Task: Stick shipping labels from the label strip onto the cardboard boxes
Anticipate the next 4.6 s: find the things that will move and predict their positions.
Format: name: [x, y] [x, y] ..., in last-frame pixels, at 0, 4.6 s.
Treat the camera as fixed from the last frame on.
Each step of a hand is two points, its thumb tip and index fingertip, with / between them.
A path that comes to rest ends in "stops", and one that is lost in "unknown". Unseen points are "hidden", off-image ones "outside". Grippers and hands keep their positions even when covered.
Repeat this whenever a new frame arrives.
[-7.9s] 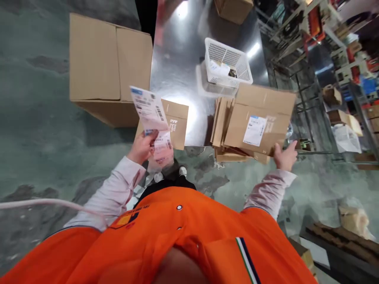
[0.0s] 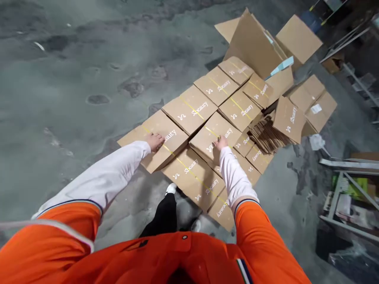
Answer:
bundle of flat Sbeauty boxes: [155, 140] outside
bundle of flat Sbeauty boxes: [214, 140] outside
left hand: [155, 150]/[163, 142] outside
right hand: [214, 142]/[218, 138] outside

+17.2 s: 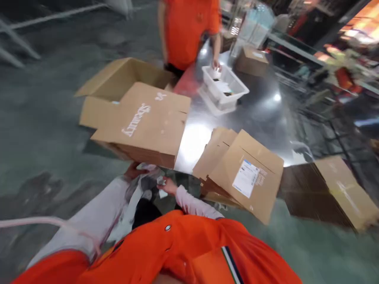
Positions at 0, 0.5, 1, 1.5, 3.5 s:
strip of white shipping labels: hidden hidden [133, 185] [124, 199] [10, 201]

